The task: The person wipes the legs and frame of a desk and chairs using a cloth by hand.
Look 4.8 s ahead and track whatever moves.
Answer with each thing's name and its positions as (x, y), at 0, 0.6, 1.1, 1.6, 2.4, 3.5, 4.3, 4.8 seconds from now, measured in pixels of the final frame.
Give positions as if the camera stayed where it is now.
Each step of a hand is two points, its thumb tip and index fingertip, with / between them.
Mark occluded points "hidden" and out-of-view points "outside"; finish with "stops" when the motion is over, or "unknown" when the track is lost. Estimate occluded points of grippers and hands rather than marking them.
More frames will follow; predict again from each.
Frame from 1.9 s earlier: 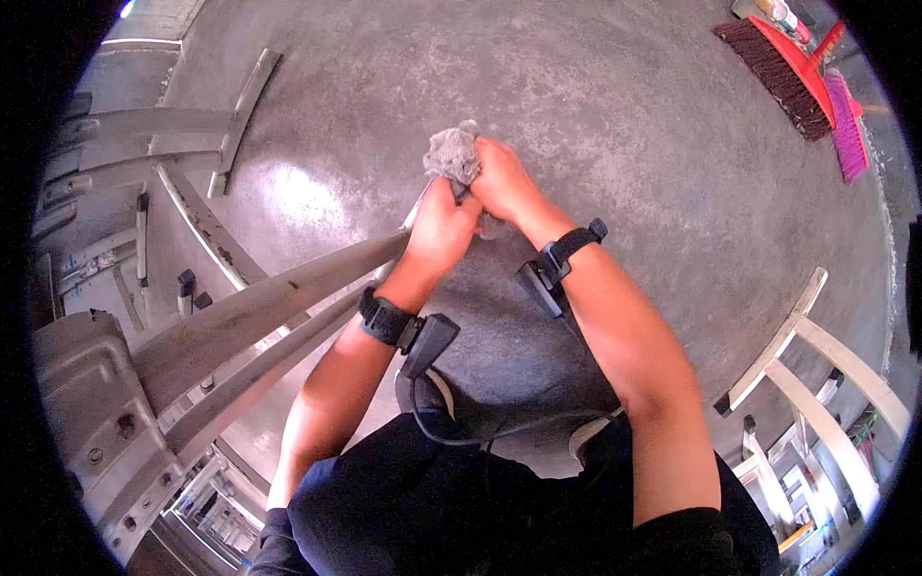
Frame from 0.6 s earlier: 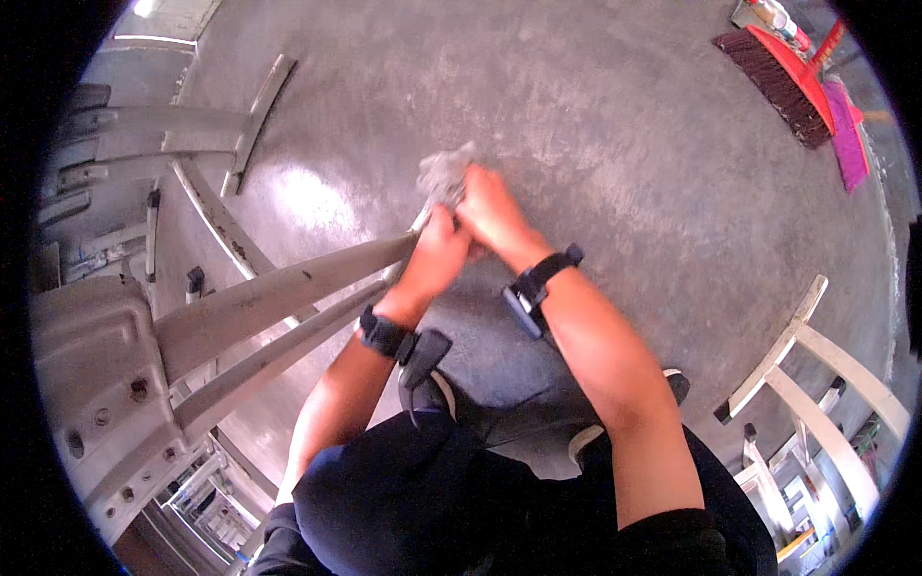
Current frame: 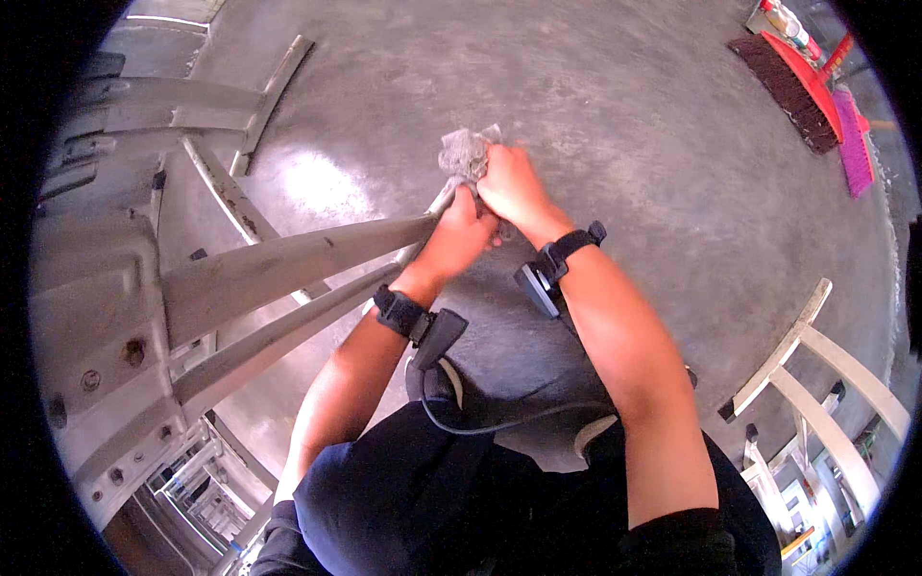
gray cloth: (464, 156) (477, 149) (437, 203) (338, 204) (276, 285) (317, 302) (291, 381) (296, 408)
left hand: (495, 211)/(491, 201) (512, 205)/(497, 192) (465, 282)/(437, 229) (399, 327)/(334, 236) (338, 394)/(307, 332) (358, 387)/(352, 346) (300, 467)/(277, 419) (304, 464)/(297, 440)
right hand: (481, 170)/(475, 161) (490, 165)/(485, 153) (438, 222)/(432, 209) (348, 217)/(337, 193) (269, 363)/(238, 272) (294, 333)/(267, 276) (290, 397)/(246, 363) (315, 410)/(261, 388)

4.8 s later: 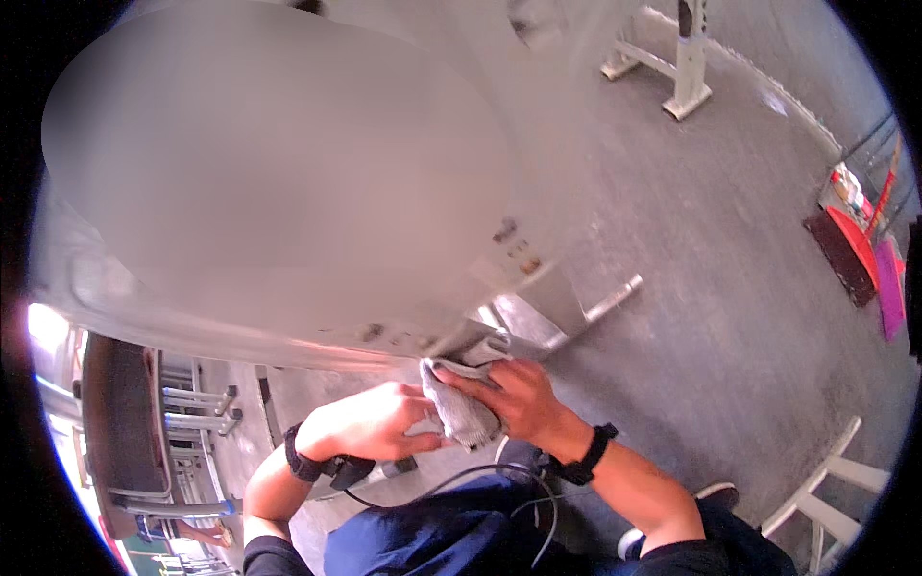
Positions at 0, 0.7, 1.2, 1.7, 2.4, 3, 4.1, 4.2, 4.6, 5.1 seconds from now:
gray cloth: (461, 399) (300, 317) (467, 317) (443, 27) (515, 117) (551, 67) outside outside (281, 76) outside
left hand: (439, 446)/(439, 427) (322, 439)/(305, 398) (455, 403)/(428, 393) (479, 262)/(483, 211) (635, 311)/(594, 205) (693, 283)/(649, 169) (698, 231)/(678, 109) (712, 221)/(670, 98) (562, 288)/(579, 220) (663, 270)/(634, 194)
right hand: (469, 410)/(444, 369) (359, 363)/(243, 174) (444, 357)/(439, 309) (427, 111)/outside (543, 114)/outside (605, 79)/outside unknown

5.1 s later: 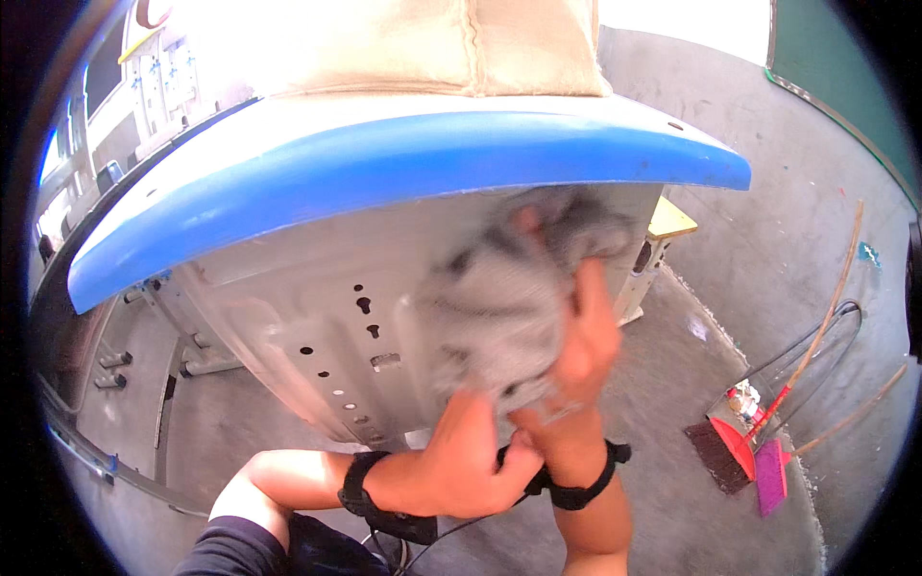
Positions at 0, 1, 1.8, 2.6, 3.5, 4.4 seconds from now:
gray cloth: (507, 295) (425, 357) (456, 316) (453, 310) (444, 307) (558, 303)
left hand: (519, 440)/(516, 404) (491, 481)/(482, 458) (502, 459)/(477, 462) (511, 463)/(523, 439) (503, 465)/(489, 468) (553, 425)/(551, 350)
right hand: (496, 321)/(498, 263) (447, 380)/(396, 317) (478, 349)/(441, 262) (480, 343)/(435, 260) (470, 344)/(421, 262) (541, 336)/(591, 254)

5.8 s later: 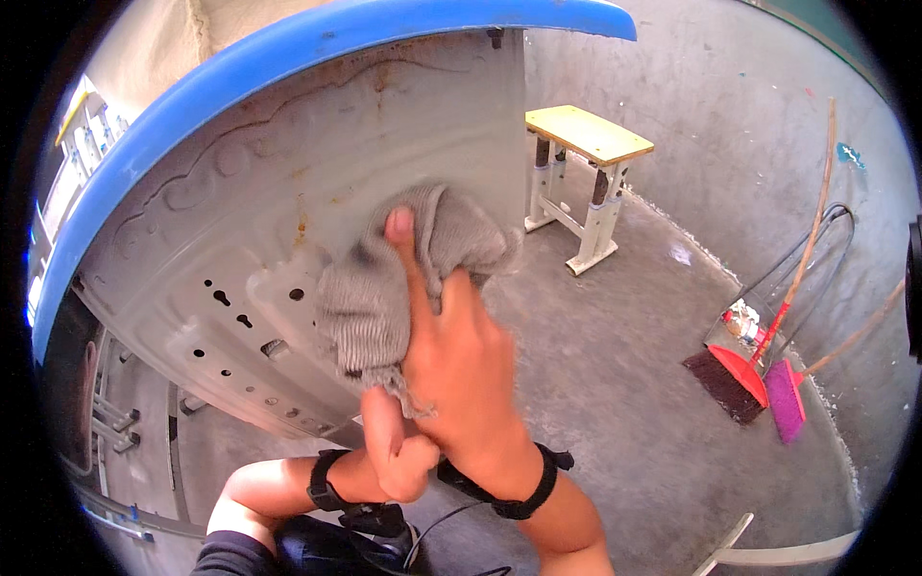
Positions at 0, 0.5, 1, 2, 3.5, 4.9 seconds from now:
gray cloth: (396, 281) (357, 272) (362, 293) (359, 309) (549, 410) (518, 533)
left hand: (428, 439)/(419, 357) (392, 451)/(379, 363) (420, 457)/(371, 347) (411, 465)/(395, 369) (522, 444)/(530, 403) (530, 510)/(539, 503)
right hand: (418, 317)/(415, 209) (388, 314)/(366, 194) (390, 325)/(334, 233) (384, 339)/(347, 241) (559, 463)/(550, 412) outside

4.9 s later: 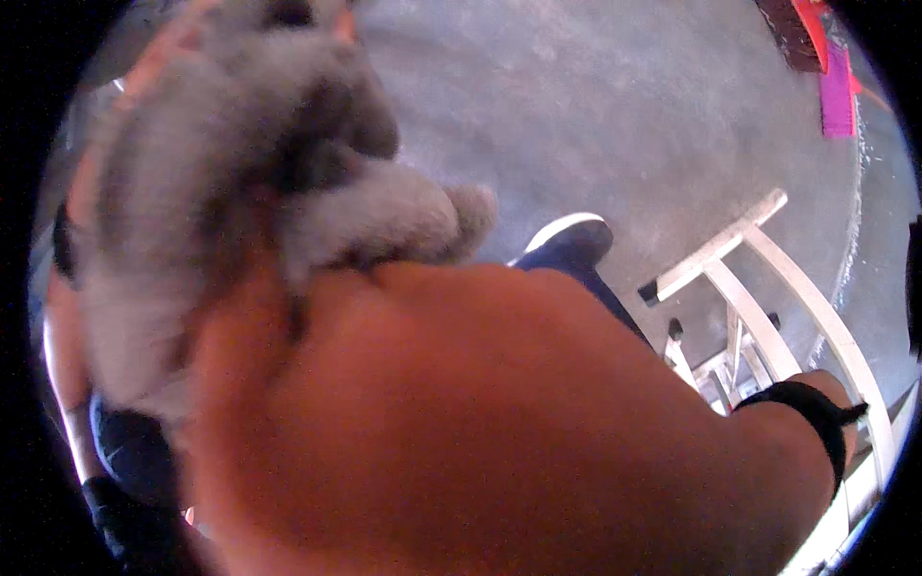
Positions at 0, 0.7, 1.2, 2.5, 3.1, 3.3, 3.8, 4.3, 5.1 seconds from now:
gray cloth: (245, 187) (332, 218) (290, 196) (168, 170) (125, 124) (135, 109) (142, 52) hidden hidden
left hand: (263, 92)/(338, 56) (308, 182)/(322, 188) (270, 216)/(276, 230) (130, 172)/(129, 155) (132, 124)/(109, 96) (170, 117)/(124, 85) (172, 48)/(142, 24) unknown
right hand: (324, 450)/(360, 349) (321, 215)/(345, 233) (328, 188)/(313, 161) (167, 192)/(191, 163) (139, 170)/(125, 114) (151, 175)/(141, 111) (142, 114)/(142, 54) (124, 68)/(133, 40) unknown

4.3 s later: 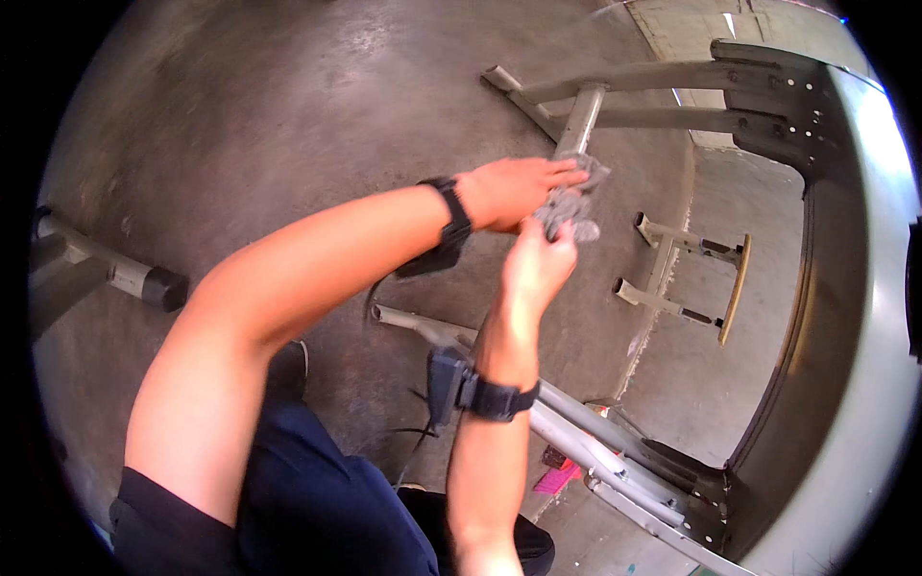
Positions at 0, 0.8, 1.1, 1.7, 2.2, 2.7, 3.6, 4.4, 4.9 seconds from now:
gray cloth: (569, 204) (569, 189) (516, 221) (439, 399) (668, 469) (663, 487) (486, 483) outside outside
left hand: (534, 215)/(574, 194) (541, 199)/(576, 184) (484, 235)/(504, 216) (426, 389)/(422, 359) (633, 511)/(634, 486) (638, 511)/(640, 483) (483, 475)/(463, 464) outside outside
right hand: (529, 214)/(545, 201) (530, 206)/(558, 201) (474, 241)/(497, 236) (452, 425)/(465, 399) (651, 463)/(675, 450) (661, 479)/(705, 474) (522, 466)/(521, 459) outside outside

